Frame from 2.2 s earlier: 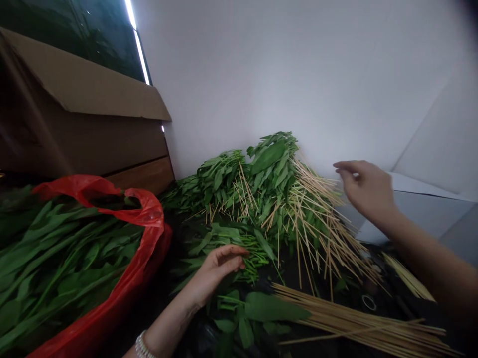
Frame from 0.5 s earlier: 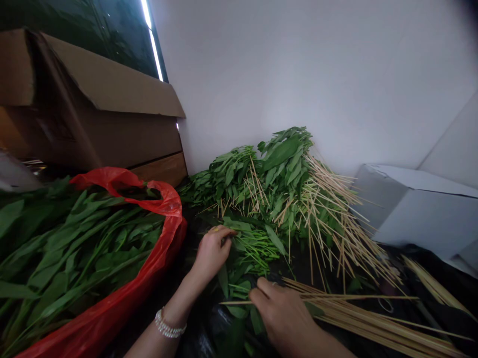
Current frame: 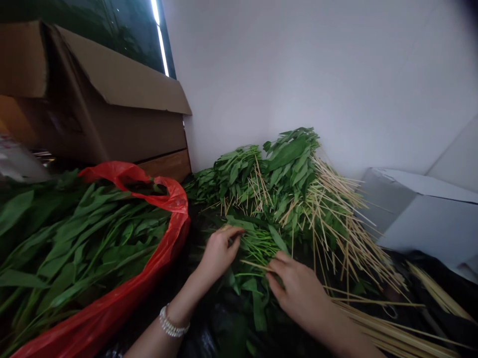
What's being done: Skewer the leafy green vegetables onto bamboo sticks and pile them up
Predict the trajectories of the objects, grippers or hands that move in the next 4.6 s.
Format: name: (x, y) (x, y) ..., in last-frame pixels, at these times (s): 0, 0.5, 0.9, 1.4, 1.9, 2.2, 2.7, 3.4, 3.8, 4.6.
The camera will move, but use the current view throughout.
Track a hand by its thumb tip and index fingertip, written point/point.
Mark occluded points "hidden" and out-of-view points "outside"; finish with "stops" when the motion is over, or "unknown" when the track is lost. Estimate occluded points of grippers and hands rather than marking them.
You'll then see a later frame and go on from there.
bamboo skewer: (299, 281) (309, 283) (310, 281) (308, 278) (306, 281) (305, 280) (305, 280) (305, 285) (304, 290) (324, 286)
small leafy green stem: (233, 251) (249, 272) (249, 272) (250, 267) (254, 267) (254, 266) (251, 263) (255, 267) (258, 272) (288, 267)
left hand: (239, 237)/(248, 233) (269, 266)/(271, 266) (268, 263)/(269, 258) (257, 243)/(262, 237) (261, 248)/(263, 246) (262, 251)/(263, 244) (264, 253)/(260, 246) (265, 254)/(263, 248) (268, 261)/(264, 257) (263, 288)/(262, 282)
right hand: (271, 272)/(270, 280) (282, 273)/(284, 282) (276, 263)/(277, 274) (299, 270)/(284, 253) (295, 278)/(279, 260) (296, 277)/(281, 260) (295, 277)/(280, 261) (294, 278)/(281, 263) (291, 281)/(278, 268) (305, 269)/(298, 262)

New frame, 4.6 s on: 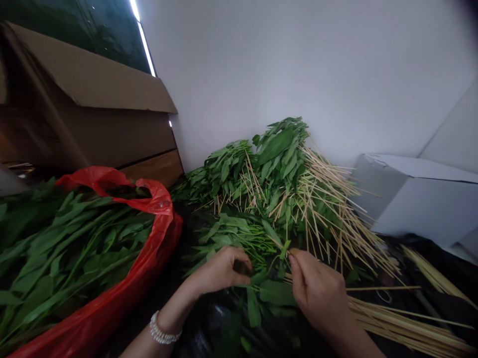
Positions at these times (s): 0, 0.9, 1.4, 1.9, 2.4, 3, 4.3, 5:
bamboo skewer: (312, 278) (313, 276) (303, 275) (299, 275) (298, 276) (297, 277) (296, 278) (293, 285)
small leafy green stem: (277, 262) (277, 261) (268, 267) (263, 269) (262, 270) (261, 271) (261, 272) (260, 277)
broad-leaved green stem: (267, 290) (226, 206) (245, 286) (234, 286) (229, 285) (228, 288) (254, 291) (254, 292)
left hand: (255, 284)/(254, 278) (229, 223)/(237, 235) (252, 253)/(253, 235) (251, 246)/(258, 239) (252, 244)/(261, 248) (252, 246)/(257, 247) (252, 246)/(251, 246) (261, 262)/(261, 262)
right hand: (294, 262)/(288, 256) (296, 260)/(289, 255) (286, 264)/(279, 261) (282, 267)/(275, 265) (281, 268)/(273, 265) (281, 268)/(273, 266) (281, 270)/(273, 265) (277, 272)/(267, 268)

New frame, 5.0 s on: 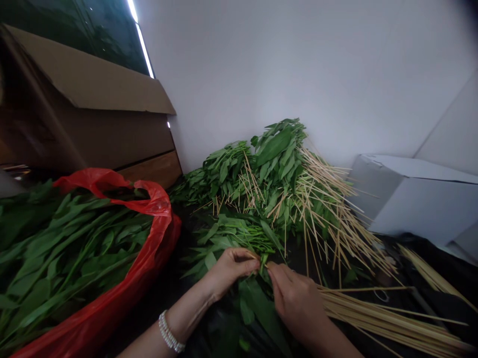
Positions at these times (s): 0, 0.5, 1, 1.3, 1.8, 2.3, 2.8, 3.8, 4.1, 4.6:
bamboo skewer: (292, 285) (303, 276) (297, 280) (294, 283) (286, 302) (287, 293) (295, 276) stops
small leafy green stem: (259, 277) (268, 269) (261, 276) (258, 278) (260, 276) stops
broad-leaved green stem: (252, 293) (257, 292) (251, 295) (249, 294) (242, 328) (241, 317) (250, 298) stops
short leafy green stem: hidden hidden hidden (240, 263) (248, 276) (244, 271) stops
left hand: (260, 263)/(259, 263) (261, 264)/(266, 261) (261, 264)/(269, 264) (251, 250)/(249, 247) (245, 242)/(244, 241) (243, 237)/(247, 239) (254, 251)/(256, 246) stops
right hand: (276, 273)/(266, 269) (287, 265)/(278, 258) (271, 273)/(267, 282) (272, 274)/(265, 283) (263, 303)/(266, 319) (268, 290)/(262, 300) (282, 270)/(270, 261) stops

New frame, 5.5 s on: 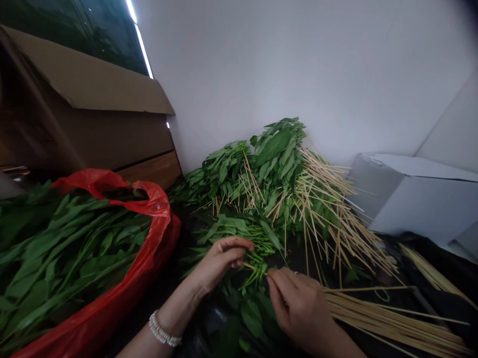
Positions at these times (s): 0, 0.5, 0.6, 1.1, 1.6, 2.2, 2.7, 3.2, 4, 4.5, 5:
bamboo skewer: (292, 286) (287, 296) (287, 295) (291, 285) (294, 279) (295, 279) (294, 278) (294, 278) (294, 278) (292, 282) (288, 293)
broad-leaved green stem: (250, 309) (250, 320) (250, 320) (249, 311) (249, 308) (249, 308) (249, 307) (250, 308) (250, 308) (249, 311) (249, 320)
short leafy green stem: (245, 284) (242, 299) (241, 298) (246, 282) (249, 275) (250, 275) (249, 275) (250, 276) (250, 275) hidden hidden
slender leafy green stem: hidden (221, 253) (218, 252) (216, 252) (233, 268) (234, 269) (234, 270) (235, 269) (236, 269) (239, 274) (234, 294)
left hand: (250, 252)/(255, 250) (243, 255)/(256, 248) (244, 253)/(253, 251) (240, 238)/(242, 231) (251, 246)/(253, 245) (251, 246)/(252, 246) (252, 251)/(251, 247) (250, 247)/(251, 245) (250, 248)/(249, 245) (254, 254)/(252, 251) (245, 244)/(250, 244)
right hand: (273, 281)/(266, 282) (265, 297)/(257, 295) (266, 296)/(260, 298) (273, 279)/(264, 277) (278, 271)/(270, 265) (280, 270)/(271, 264) (279, 270)/(270, 264) (279, 270)/(270, 263) (279, 271)/(270, 264) (279, 274)/(269, 266) (268, 291)/(259, 288)

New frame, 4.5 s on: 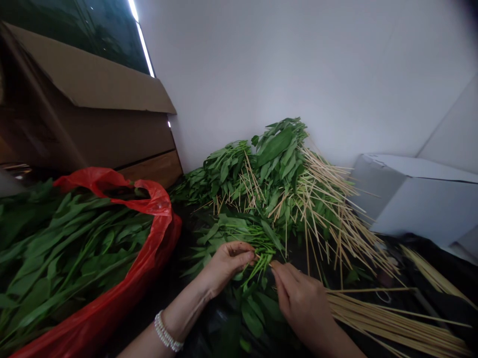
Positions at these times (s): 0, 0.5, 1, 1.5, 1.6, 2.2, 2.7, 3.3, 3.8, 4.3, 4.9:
bamboo skewer: (294, 282) (289, 294) (288, 295) (295, 281) (295, 281) (296, 279) (296, 279) (295, 279) (296, 280) (295, 281) (293, 285)
broad-leaved green stem: (250, 311) (251, 320) (252, 321) (250, 311) (250, 311) (250, 309) (251, 309) (251, 308) (250, 309) (250, 310) (250, 313)
slender leafy green stem: (240, 273) (235, 294) (237, 299) (247, 277) (247, 277) hidden hidden hidden hidden hidden hidden
long leafy green stem: hidden hidden (218, 258) (225, 259) (226, 259) (227, 262) (232, 269) (233, 269) (233, 270) (234, 273) (241, 282)
left hand: (255, 254)/(254, 251) (246, 244)/(251, 244) (253, 263)/(256, 261) (255, 252)/(261, 245) (257, 254)/(263, 246) (249, 243)/(255, 241) (252, 246)/(257, 248) (252, 246)/(257, 249) (253, 248)/(257, 252) (256, 249)/(260, 258) (245, 239)/(259, 256)
right hand: (280, 274)/(270, 266) (269, 291)/(260, 288) (266, 297)/(257, 292) (279, 273)/(271, 267) (279, 272)/(270, 267) (280, 270)/(272, 264) (279, 271)/(271, 266) (279, 271)/(271, 265) (280, 272)/(271, 265) (280, 272)/(270, 266) (276, 275)/(268, 272)

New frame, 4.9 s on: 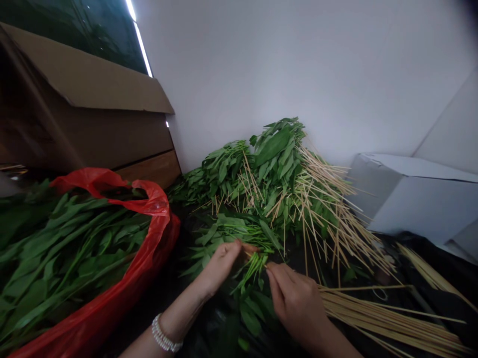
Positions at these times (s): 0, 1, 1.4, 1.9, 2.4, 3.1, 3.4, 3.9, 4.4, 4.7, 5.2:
bamboo skewer: (291, 283) (292, 279) (293, 278) (293, 278) (293, 278) (293, 278) (293, 279) (291, 281) (289, 285) (274, 306) (275, 305)
leafy green stem: hidden (226, 264) (231, 267) (232, 272) (232, 272) (233, 273) (233, 273) (237, 275) (231, 278) (219, 309) (224, 311)
left hand: (243, 238)/(257, 255) (248, 244)/(250, 240) (247, 244)/(251, 242) (253, 254)/(254, 246) (250, 244)/(254, 247) (250, 244)/(254, 246) (251, 244)/(255, 247) (255, 252)/(258, 256) (228, 231)/(247, 239) (255, 255)/(257, 256) (254, 268)/(256, 268)
right hand: (273, 274)/(266, 271) (277, 271)/(269, 267) (278, 269)/(269, 265) (278, 269)/(270, 265) (277, 269)/(270, 265) (278, 269)/(269, 265) (277, 269)/(269, 264) (275, 271)/(267, 265) (271, 279)/(264, 274) (256, 312)/(248, 303) (256, 309)/(248, 301)

